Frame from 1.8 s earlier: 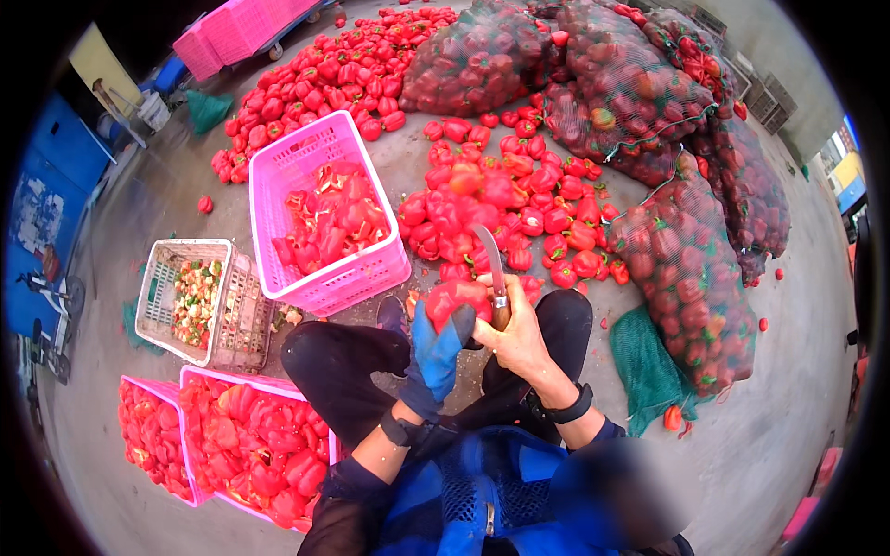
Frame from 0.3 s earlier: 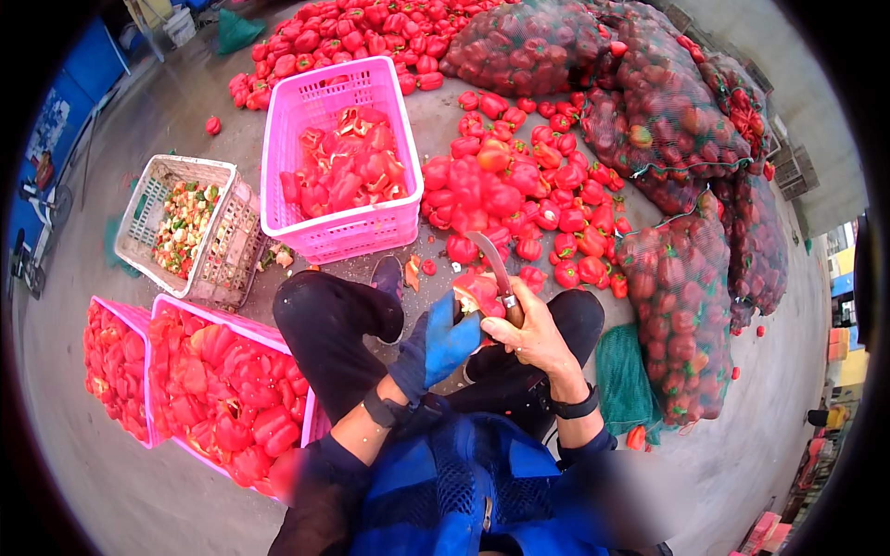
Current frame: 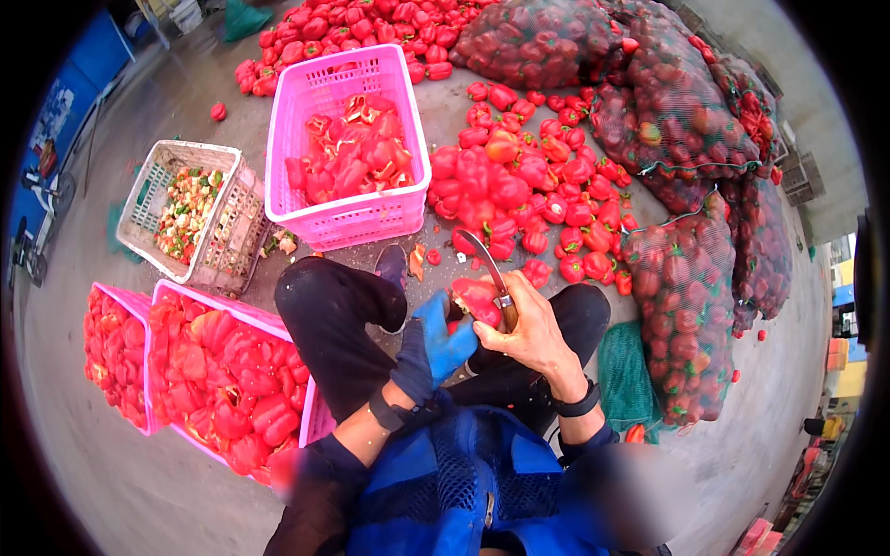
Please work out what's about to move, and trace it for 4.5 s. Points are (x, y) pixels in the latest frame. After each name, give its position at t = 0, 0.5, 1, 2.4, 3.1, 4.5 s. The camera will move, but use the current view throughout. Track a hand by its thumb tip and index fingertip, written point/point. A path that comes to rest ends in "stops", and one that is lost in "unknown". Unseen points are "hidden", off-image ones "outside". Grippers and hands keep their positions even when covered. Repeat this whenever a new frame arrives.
curved knife with wooden handle: (498, 282) (486, 304) (481, 283) (443, 297) (463, 284) (649, 189)
red bell pepper: (476, 300) (474, 334) (447, 349) (444, 311) (457, 295) (294, 159)
left hand: (477, 318)/(470, 300) (477, 346)/(485, 330) (434, 324)/(448, 355) (425, 280)/(443, 292) (439, 273)/(454, 270) (313, 138)/(322, 137)
right hand: (477, 326)/(491, 279) (478, 344)/(490, 316) (477, 301)/(473, 290) (445, 316)/(457, 309) (450, 304)/(471, 299) (618, 210)/(638, 202)

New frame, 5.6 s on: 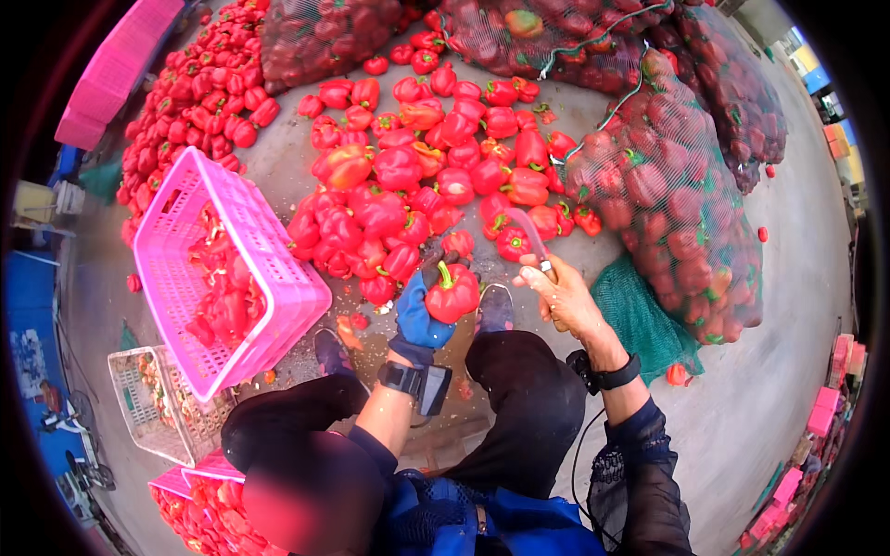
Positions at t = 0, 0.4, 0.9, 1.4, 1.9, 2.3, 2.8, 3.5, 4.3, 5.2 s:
curved knife with wooden handle: (538, 249) (468, 316) (390, 448) (421, 419) (439, 431) (404, 453) (355, 436) (385, 453) (361, 342) (301, 446)
red bell pepper with green stem: (452, 293) (411, 384) (334, 431) (377, 423) (385, 422) (342, 431) (347, 469) (358, 490) (315, 490) (317, 479)
left hand: (432, 273)/(446, 253) (412, 416)/(400, 348) (357, 451)/(305, 424) (401, 441)/(349, 416) (399, 440)/(361, 419) (356, 450)/(332, 430) (349, 483)/(341, 454) (367, 498)/(349, 488) (286, 494)/(320, 468) (288, 465)/(305, 453)
right hand: (521, 277)/(523, 262) (434, 406)/(428, 314) (398, 477)/(412, 459) (431, 443)/(444, 436) (448, 446)/(461, 441) (406, 467)/(418, 463) (358, 488)/(345, 440) (370, 493)/(361, 464) (310, 355)/(280, 349) (308, 489)/(309, 463)

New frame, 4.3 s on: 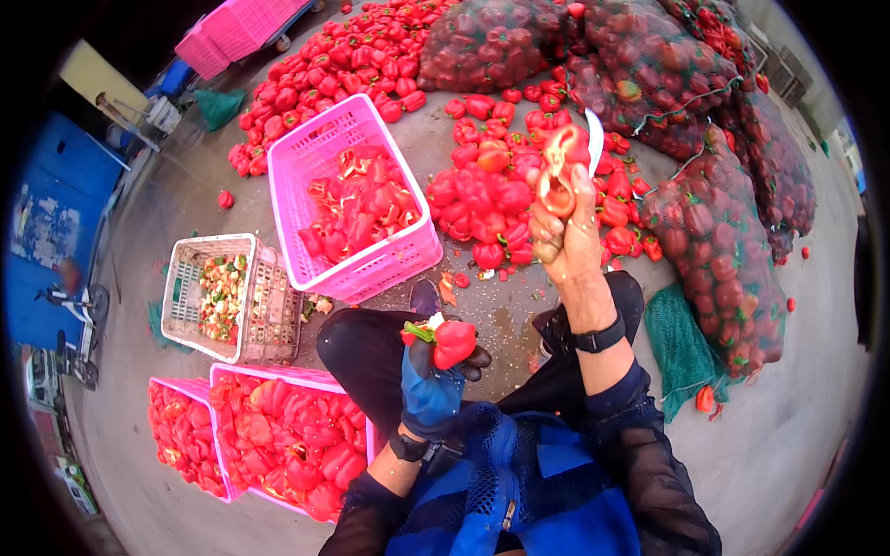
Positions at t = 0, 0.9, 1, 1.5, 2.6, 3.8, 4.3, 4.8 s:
curved knife with wooden handle: (592, 164) (459, 290) (467, 288) (469, 298) (502, 253) (458, 95) (659, 269) (626, 256)
red bell pepper with green stem: (448, 341) (450, 334) (453, 338) (465, 335) (484, 275) hidden hidden hidden
left hand: (420, 334)/(458, 323) (430, 313)/(443, 313) (430, 312)/(446, 317) (450, 306)/(454, 317) (448, 288)/(422, 270) (390, 321)/(371, 290) (517, 395)/(514, 392) (516, 369)/(511, 373)
right hand: (564, 165)/(524, 175) (444, 335)/(449, 318) (448, 339)/(454, 323) (459, 341)/(475, 328) (481, 276)/(475, 271) (440, 161)/(445, 121) (648, 277)/(651, 279) (619, 260)/(628, 260)

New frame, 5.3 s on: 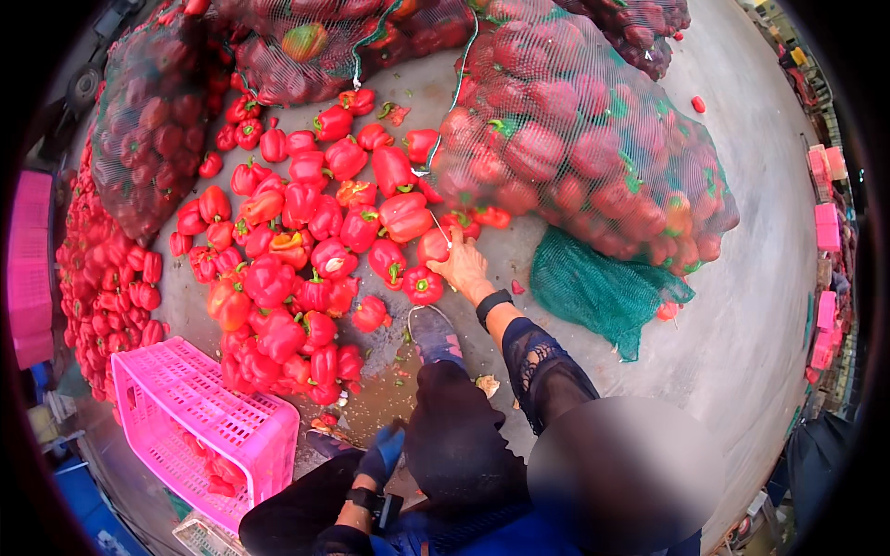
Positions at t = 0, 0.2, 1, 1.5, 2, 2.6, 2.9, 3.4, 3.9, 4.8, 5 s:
curved knife with wooden handle: (445, 236) (452, 245) (331, 366) (216, 489) (252, 535) outside outside (245, 547) (246, 555) (244, 551) (216, 543)
left hand: (395, 429)/(394, 421) (341, 389)/(337, 378) (324, 366)/(336, 334) (223, 479)/(235, 448) (227, 533)/(236, 506) outside/(228, 531) outside/(228, 537) (224, 545)/(226, 519) outside/(226, 530) (222, 544)/(226, 519) (213, 536)/(224, 510)
right hand: (429, 266)/(457, 229) (441, 272)/(462, 251) (300, 323)/(308, 323) unknown

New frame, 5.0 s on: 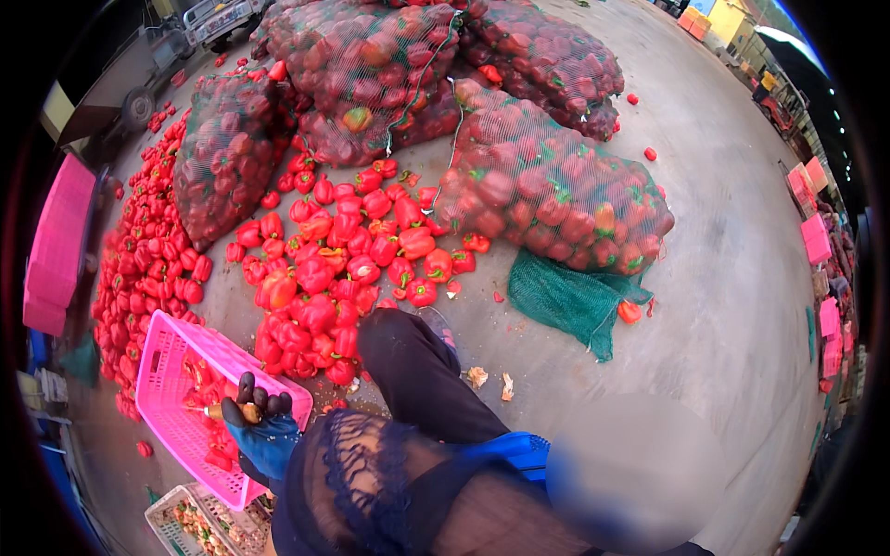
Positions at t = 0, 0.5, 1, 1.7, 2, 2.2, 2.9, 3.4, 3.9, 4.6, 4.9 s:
curved knife with wooden handle: (220, 411) (299, 262) (434, 253) (444, 246) (433, 233) (437, 234) (361, 264) (337, 407) (256, 414) (301, 384) (281, 389)
large orange-red bell pepper: (416, 243) (416, 243) (416, 243) (416, 243) (417, 254) (417, 258) (310, 303) (273, 421) (267, 460) (314, 453) (293, 447)
left hand: (222, 401)/(246, 378) (338, 304)/(337, 301) (376, 334)/(385, 339) (382, 310)/(390, 313) (391, 272)/(409, 275) (395, 257)/(411, 257) (311, 302)/(283, 293) (242, 425)/(251, 397) (275, 458)/(243, 442) (306, 473)/(285, 443) (296, 459)/(254, 431)
right hand: (212, 551)/(178, 515) (310, 302)/(323, 296) (431, 273)/(446, 250) (438, 260)/(448, 252) (428, 242)/(431, 242) (427, 240)/(427, 246) (381, 291)/(381, 273) (366, 432)/(360, 410) (294, 463)/(260, 408) (327, 420)/(307, 402) (314, 420)/(301, 396)

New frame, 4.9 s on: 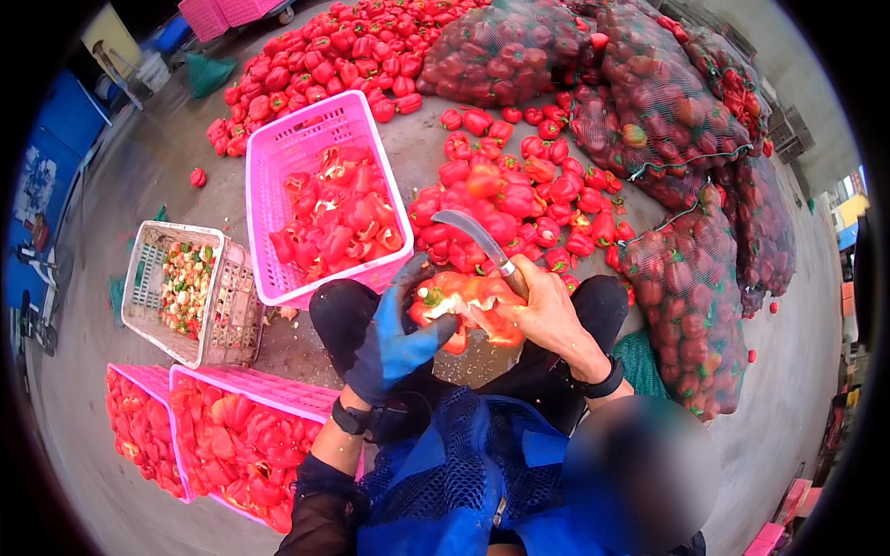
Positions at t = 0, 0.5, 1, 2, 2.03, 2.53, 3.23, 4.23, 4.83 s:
curved knife with wooden handle: (498, 257) (474, 55) (449, 255) (483, 75) (486, 72) (609, 241) (563, 266) (529, 318) (635, 147)
large orange-red bell pepper: (463, 309) (445, 309) (421, 290) (391, 112) (350, 112) hidden hidden hidden hidden
red bell pepper: hidden hidden hidden hidden hidden (460, 226) (518, 253) (503, 361) (459, 318)
left hand: (448, 320)/(422, 262) (433, 304)/(434, 285) (416, 287)/(408, 274) (198, 255)/(166, 243) (179, 252)/(142, 237) (479, 238)/(442, 227) (529, 269)/(515, 227) (504, 377)/(498, 329) (430, 298)/(476, 297)
right hand: (501, 305)/(506, 277) (424, 148)/(471, 89) (426, 309)/(454, 265) (466, 126)/(470, 119) (456, 113)/(461, 112) (613, 257)/(598, 266) (565, 289)/(573, 277) (517, 372)/(518, 334) (600, 192)/(586, 182)

